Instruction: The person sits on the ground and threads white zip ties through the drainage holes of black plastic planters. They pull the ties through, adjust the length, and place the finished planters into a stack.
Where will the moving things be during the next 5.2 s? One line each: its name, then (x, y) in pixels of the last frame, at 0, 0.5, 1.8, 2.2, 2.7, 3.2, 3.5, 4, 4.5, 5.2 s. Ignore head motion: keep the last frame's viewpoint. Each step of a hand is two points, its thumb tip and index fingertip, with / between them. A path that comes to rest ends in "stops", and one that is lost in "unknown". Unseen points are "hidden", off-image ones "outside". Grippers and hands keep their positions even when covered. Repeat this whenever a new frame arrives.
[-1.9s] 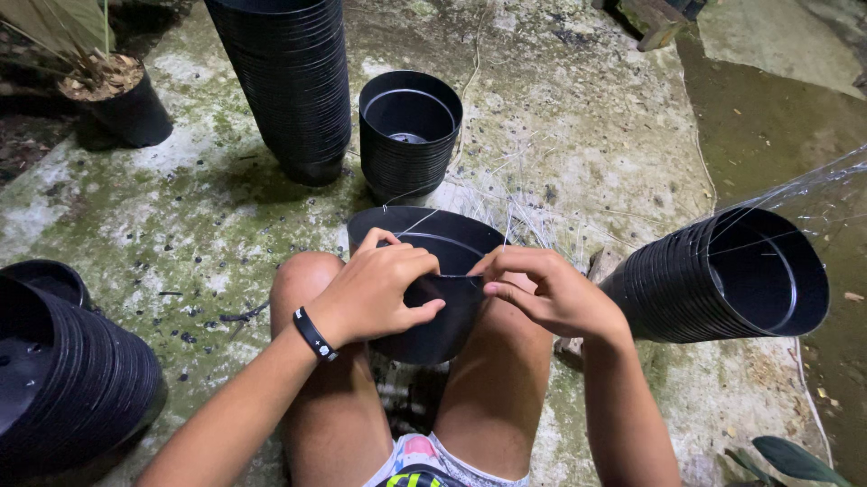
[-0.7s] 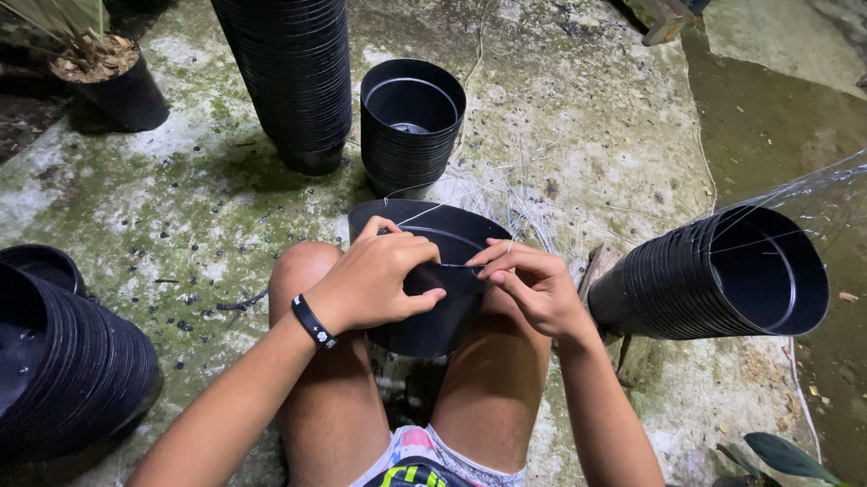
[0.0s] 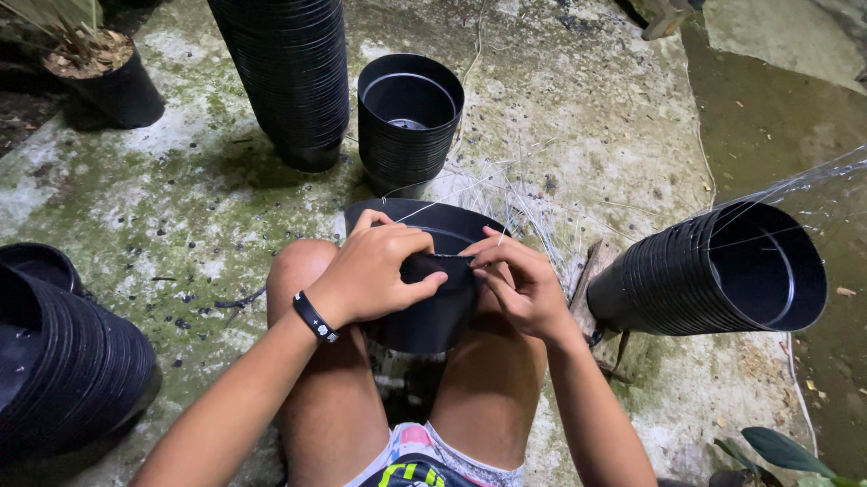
black plastic planter: (427, 275) (427, 275) (425, 275) (425, 274) (424, 273) (432, 255) (436, 255) (423, 258) stops
thin wire hanger: (504, 233) (504, 235) (506, 238) (506, 240) (502, 230) (529, 195) (530, 180) (487, 180) (490, 190) (487, 193)
left hand: (441, 282)/(422, 261) (440, 283)/(422, 261) (439, 281)/(424, 259) (440, 282)/(426, 260) (474, 284)/(442, 271) (476, 335)/(446, 322) (462, 344)/(444, 336) (453, 348)/(437, 332) (452, 350)/(450, 344) (460, 355)/(451, 339)
right hand: (480, 273)/(475, 268) (479, 271)/(474, 269) (480, 273)/(472, 267) (469, 269)/(468, 267) (472, 280)/(482, 250) (539, 170)/(523, 160) (512, 174)/(503, 140) (451, 195)/(463, 113) (492, 145)/(481, 167) (487, 155)/(473, 176)

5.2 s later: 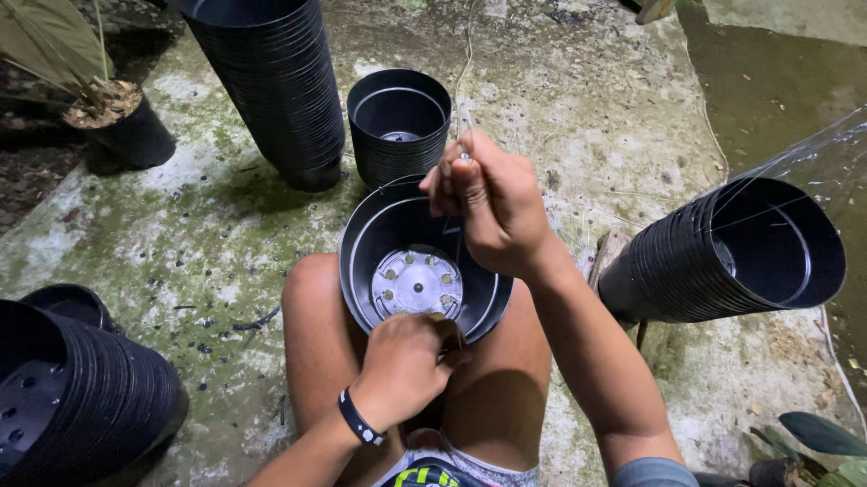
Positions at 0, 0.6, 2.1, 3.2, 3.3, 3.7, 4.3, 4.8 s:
thin wire hanger: (462, 196) (505, 175) (482, 200) (511, 186) (512, 184) (510, 177) (505, 209) (528, 208)
left hand: (463, 357)/(454, 342) (462, 347)/(452, 342) (461, 331)/(457, 319) (462, 326)/(457, 325) (463, 328)/(458, 325) (462, 329)/(458, 324) (463, 334)/(459, 329) (468, 344)/(467, 336)
right hand: (455, 160)/(449, 181) (512, 121)/(499, 154) (468, 350)/(471, 337) (473, 369)/(467, 345) (478, 359)/(472, 338) (474, 349)/(473, 339) (465, 351)/(476, 347) (464, 346)/(474, 345)

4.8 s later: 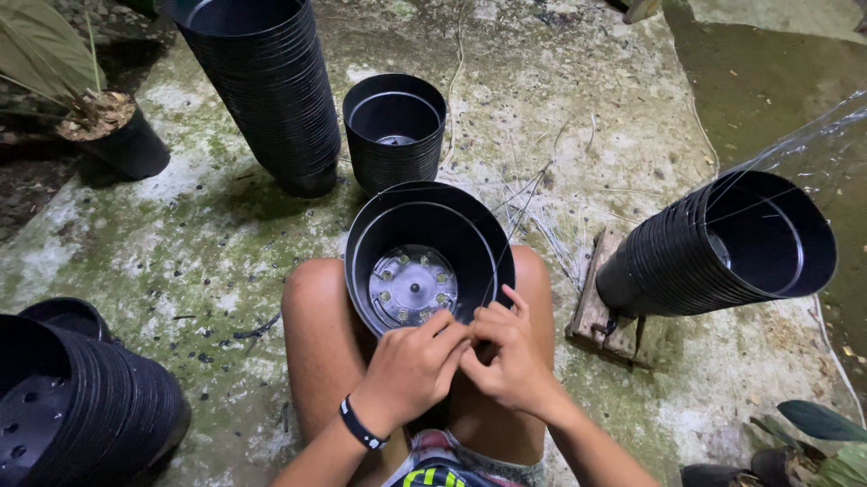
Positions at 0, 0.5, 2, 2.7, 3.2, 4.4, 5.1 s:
black plastic planter: (428, 262) (427, 272) (453, 249) (427, 276) (428, 289) (417, 301) (742, 198)
thin wire hanger: (522, 210) (536, 244) (469, 214) (407, 181) (393, 184) (394, 182) (843, 168)
left hand: (467, 347)/(466, 339) (419, 364)/(425, 345) (356, 268)/(391, 240) (379, 106)/(393, 139) (377, 97)/(389, 130) (354, 111)/(369, 140) (558, 40)/(558, 19)
right hand: (464, 349)/(474, 348) (465, 359)/(476, 329) (493, 318)/(486, 308) (437, 348)/(430, 338) (441, 363)/(429, 349) (435, 383)/(419, 363) (683, 320)/(667, 292)

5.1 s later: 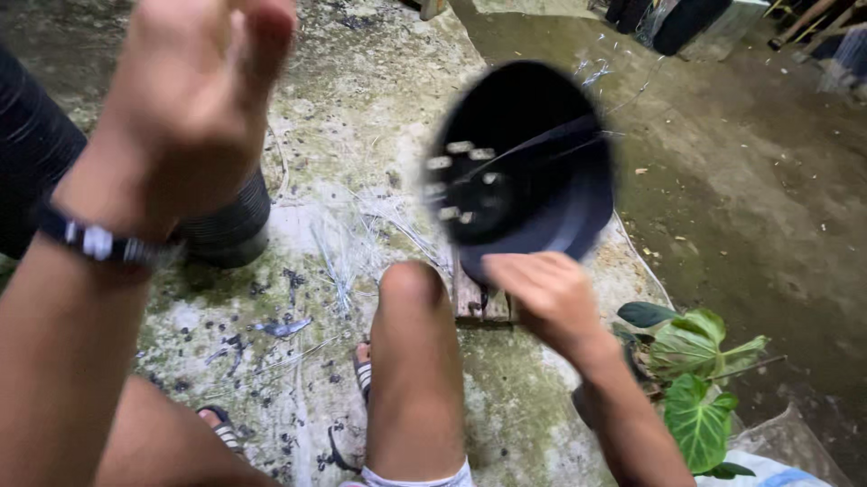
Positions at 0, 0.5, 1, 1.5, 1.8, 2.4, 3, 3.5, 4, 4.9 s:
black plastic planter: (519, 169) (624, 157) (564, 181) (566, 189) stops
black plastic planter: (203, 189) (203, 189) (203, 189) (203, 189) (180, 168) (191, 159) (171, 96) (231, 164) (257, 219) (224, 244)
thin wire hanger: (576, 129) (641, 118) (569, 113) hidden hidden hidden hidden hidden hidden hidden
small awl with brown handle: (486, 298) (486, 298) (486, 298) hidden hidden hidden hidden (413, 182) (340, 152) (325, 185)
left hand: (251, 66)/(260, 38) (177, 330)/(159, 327) (173, 342)/(158, 341) (210, 274)/(192, 255) (210, 231)/(197, 186) (216, 219)/(213, 210) (183, 166)/(192, 167) (177, 242)/(196, 232) (151, 262)/(155, 224) (200, 254)/(153, 234)
right hand: (511, 288)/(491, 268) (621, 238)/(612, 224) (555, 224)/(551, 209) (487, 219)/(500, 200) (378, 309)/(373, 300) (387, 304)/(392, 300) (462, 314)/(470, 308) (404, 173)/(396, 168) (340, 163)/(357, 170) (309, 170)/(313, 183)

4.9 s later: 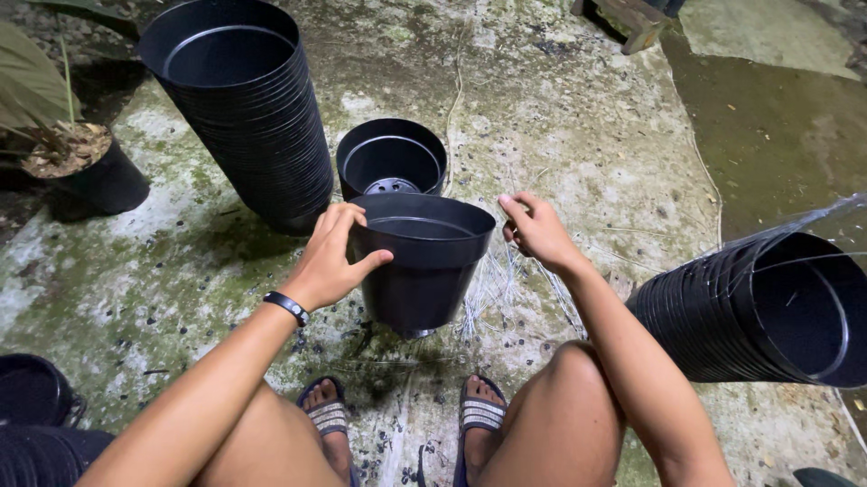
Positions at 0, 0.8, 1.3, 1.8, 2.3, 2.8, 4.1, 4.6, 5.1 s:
black plastic planter: (421, 260) (387, 259) (386, 259) (375, 250) (353, 187) (345, 176) (358, 163) (359, 157) (371, 147)
small awl with brown handle: (518, 223) (433, 248) (427, 245) (429, 245) (429, 252) (426, 246) (439, 242) stops
left hand: (389, 254)/(359, 225) (411, 248)/(378, 234) (412, 250)/(379, 236) (410, 253)/(382, 241) (410, 250)/(396, 258) (399, 252)/(396, 259) (408, 237)/(392, 230) (392, 229)/(389, 228) (389, 228)/(388, 225)
right hand: (500, 201)/(497, 212) (432, 250)/(420, 216) (429, 245)/(415, 214) (425, 246)/(416, 223) (421, 249)/(421, 230) (416, 248)/(416, 230) (422, 243)/(433, 229) (429, 235)/(423, 234) (421, 245)/(419, 236)

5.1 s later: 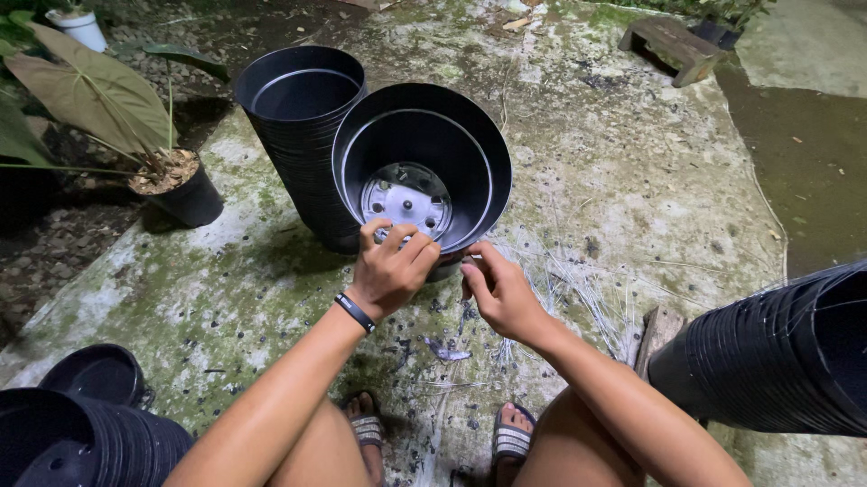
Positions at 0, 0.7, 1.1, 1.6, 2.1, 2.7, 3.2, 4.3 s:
black plastic planter: (421, 176) (399, 208) (436, 285) (454, 250) (437, 256) (432, 258) (428, 255) (407, 202)
small awl with brown handle: (475, 266) (508, 258) (524, 256) (502, 259) (510, 266) (478, 268) (478, 265) (493, 260)
left hand: (434, 250)/(433, 248) (419, 256)/(402, 239) (398, 266)/(386, 246) (430, 271)/(425, 232) (408, 261)/(394, 243) (414, 278)/(401, 257) (416, 281)/(404, 266) (424, 270)/(423, 272)
right hand: (463, 268)/(462, 259) (500, 253)/(500, 216) (508, 267)/(506, 241) (479, 262)/(489, 255) (505, 249)/(505, 201) (469, 262)/(468, 215) (467, 265)/(465, 229) (472, 265)/(488, 241)

